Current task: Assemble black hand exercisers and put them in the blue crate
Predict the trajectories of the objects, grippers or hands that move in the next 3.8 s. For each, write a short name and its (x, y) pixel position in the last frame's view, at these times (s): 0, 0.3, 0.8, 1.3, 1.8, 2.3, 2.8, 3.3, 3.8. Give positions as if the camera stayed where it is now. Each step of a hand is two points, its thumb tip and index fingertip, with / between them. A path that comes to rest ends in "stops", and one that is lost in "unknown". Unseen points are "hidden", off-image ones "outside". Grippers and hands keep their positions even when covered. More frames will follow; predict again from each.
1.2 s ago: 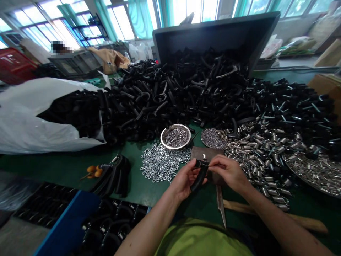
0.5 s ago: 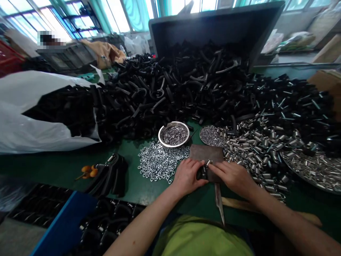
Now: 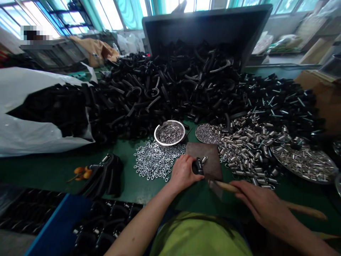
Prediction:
wooden-handled hammer: (246, 193) (228, 169) (239, 166) (232, 198) (241, 200) (258, 203) stops
black exerciser handle with spring: (198, 166) (196, 168) (197, 166) (195, 162) (208, 171) (209, 172) (209, 173) (209, 176) (207, 192)
black hooked exerciser handle: hidden hidden hidden hidden hidden (117, 123) (157, 186) (182, 222) (185, 184)
left hand: (203, 178)/(197, 161) (203, 178)/(196, 161) (203, 178)/(196, 161) (208, 169)/(195, 160) (149, 128)/(149, 122) (115, 118)/(114, 118) (148, 156)/(149, 154) (188, 199)/(199, 202) (186, 161)/(191, 166)
right hand: (238, 193)/(232, 185) (226, 168)/(218, 160) (235, 170)/(228, 157) (229, 191)/(227, 176) (210, 159)/(206, 159) (208, 158)/(207, 158) (210, 158)/(209, 158) (211, 159)/(207, 158) (209, 169)/(204, 172)

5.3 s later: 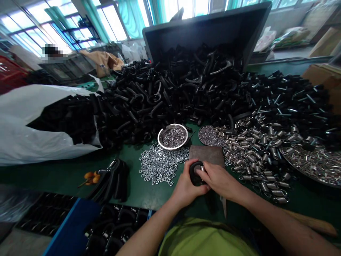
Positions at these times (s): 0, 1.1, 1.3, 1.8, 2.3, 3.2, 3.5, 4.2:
wooden-handled hammer: (261, 208) (261, 208) (261, 208) (261, 208) (261, 208) (232, 168) (234, 180) (270, 216)
black exerciser handle with spring: (209, 186) (206, 176) (206, 176) (206, 177) (206, 176) (206, 177) (206, 177) (194, 162)
black hooked exerciser handle: (194, 175) (191, 173) (191, 173) (191, 173) (192, 175) (193, 169) (192, 169) (204, 171)
left hand: (210, 187)/(199, 161) (172, 138)/(173, 136) (173, 139)/(174, 137) (174, 137)/(174, 135) (200, 163)/(198, 163) (197, 172)/(198, 161) (197, 173)/(195, 161) (203, 171)/(202, 164)
right hand: (199, 170)/(201, 172) (179, 135)/(178, 134) (195, 143)/(193, 144) (203, 151)/(198, 150) (225, 179)/(220, 174) (222, 166)/(214, 161) (227, 176)/(218, 169) (252, 213)/(242, 198)

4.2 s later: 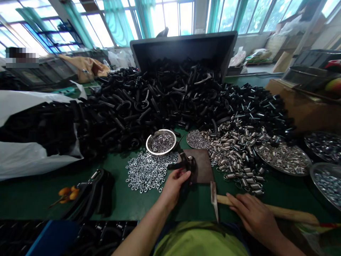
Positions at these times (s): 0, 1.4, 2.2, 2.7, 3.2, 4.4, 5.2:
wooden-handled hammer: (248, 206) (240, 201) (240, 201) (240, 201) (240, 201) (209, 168) (221, 171)
black exerciser handle with spring: (182, 165) (185, 179) (186, 182) (185, 181) (182, 183) (181, 183) (182, 175)
black hooked exerciser handle: (192, 173) (199, 179) (200, 179) (199, 180) stops
left hand: (191, 172)/(189, 167) (196, 137)/(196, 137) (183, 167)/(182, 168) (184, 166)/(184, 168) (189, 170)/(189, 169) (190, 169)/(188, 169) (184, 182)/(184, 180)
right hand: (235, 207)/(226, 195) (206, 138)/(205, 138) (188, 156)/(187, 157) (189, 157)/(188, 158) (195, 162)/(190, 157) (208, 167)/(203, 161) (214, 176)/(205, 163)

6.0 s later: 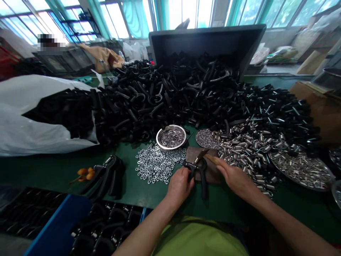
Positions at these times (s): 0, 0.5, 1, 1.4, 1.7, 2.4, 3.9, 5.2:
wooden-handled hammer: (221, 165) (229, 183) (239, 205) stops
black exerciser handle with spring: (190, 173) (117, 165) (103, 173) hidden hidden hidden hidden hidden
black hooked exerciser handle: (204, 178) (136, 164) (120, 180) hidden hidden hidden hidden hidden
black curved exerciser handle: hidden hidden hidden hidden (209, 92) (206, 80) (171, 172) (193, 190)
steel coil spring: hidden hidden hidden hidden hidden (241, 162) (221, 173) (210, 173)
left hand: (192, 178)/(191, 176) (124, 166)/(124, 164) (129, 152)/(125, 147) (211, 111)/(215, 107) (211, 103)/(213, 98) (198, 77)/(198, 73) (175, 168)/(177, 165) (208, 183)/(202, 184)

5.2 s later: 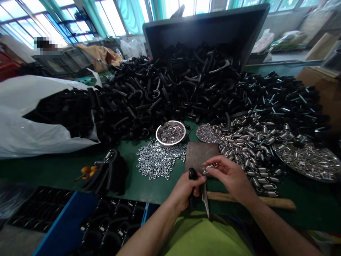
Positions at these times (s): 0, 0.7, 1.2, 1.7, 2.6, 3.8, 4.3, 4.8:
black curved exerciser handle: (192, 185) (199, 192) (200, 186) (205, 181) (193, 178) (188, 174) (190, 166) (198, 167)
steel coil spring: (209, 168) (213, 179) (202, 163) (210, 165) (188, 157) (185, 156) (193, 148) (201, 157)
adjusting screw with black knob: hidden hidden hidden hidden (239, 136) (193, 168) (197, 158) (199, 165)
left hand: (208, 177)/(202, 179) (215, 191)/(211, 191) (202, 165)/(210, 178) (214, 177)/(213, 184) (191, 160)/(194, 165) (189, 161)/(190, 163) (198, 162)/(187, 156) (203, 175)/(197, 162)
right hand: (207, 169)/(205, 165) (221, 170)/(219, 168) (215, 170)/(213, 175) (211, 173)/(204, 176) (239, 138)/(237, 133) (198, 169)/(195, 162) (202, 157)/(201, 160) (178, 134)/(179, 137)

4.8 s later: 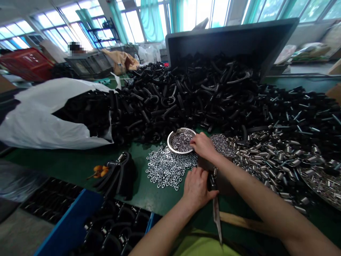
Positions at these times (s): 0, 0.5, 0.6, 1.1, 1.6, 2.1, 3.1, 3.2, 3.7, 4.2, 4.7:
wooden-handled hammer: (253, 224) (253, 224) (253, 224) (253, 224) (253, 224) (253, 224) (253, 224) (253, 224) (253, 224) (253, 224) (266, 213)
black curved exerciser handle: (211, 183) (210, 183) (210, 182) (210, 183) (212, 182) (213, 184) (203, 182) (204, 182) (208, 177) stops
steel coil spring: (215, 171) (215, 172) (215, 171) (216, 172) (216, 172) (216, 172) (208, 162) (209, 163) (215, 164) (218, 172) (218, 172)
adjusting screw with black knob: (213, 181) (212, 181) (212, 179) (213, 181) (215, 181) (215, 182) (202, 167) (203, 168) (211, 168) (213, 179) (212, 176)
left hand: (217, 193)/(211, 177) (217, 194)/(211, 176) (218, 193)/(211, 175) (217, 194)/(212, 177) (217, 194)/(214, 171) (218, 195)/(215, 174) (198, 161)/(206, 169) (198, 162)/(208, 170) (215, 173)/(213, 167) (216, 192)/(212, 172) (217, 190)/(211, 173)
right hand: (192, 144)/(191, 146) (188, 141)/(185, 141) (192, 142)/(190, 142) (212, 170)/(213, 172) (216, 168)/(216, 169) (217, 144)/(216, 146) (219, 171)/(217, 171) (217, 172)/(216, 173) (219, 175)/(213, 174) (229, 191)/(228, 189) (259, 218)/(246, 202)

